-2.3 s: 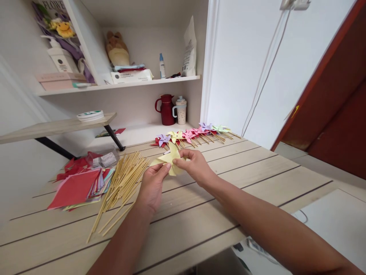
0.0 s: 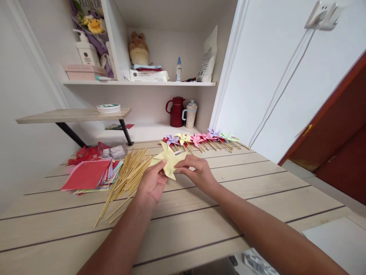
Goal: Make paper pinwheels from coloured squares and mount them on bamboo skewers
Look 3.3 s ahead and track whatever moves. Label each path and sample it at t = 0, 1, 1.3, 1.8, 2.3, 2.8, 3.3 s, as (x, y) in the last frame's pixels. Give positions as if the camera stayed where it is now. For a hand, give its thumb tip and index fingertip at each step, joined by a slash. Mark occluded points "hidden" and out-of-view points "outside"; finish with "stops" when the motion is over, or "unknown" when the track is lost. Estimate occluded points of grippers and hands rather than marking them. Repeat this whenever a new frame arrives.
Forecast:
left hand: (168, 160)/(166, 155) (174, 162)/(173, 160) (175, 162)/(174, 160) stops
right hand: (176, 168)/(175, 169) (178, 163)/(183, 169) stops

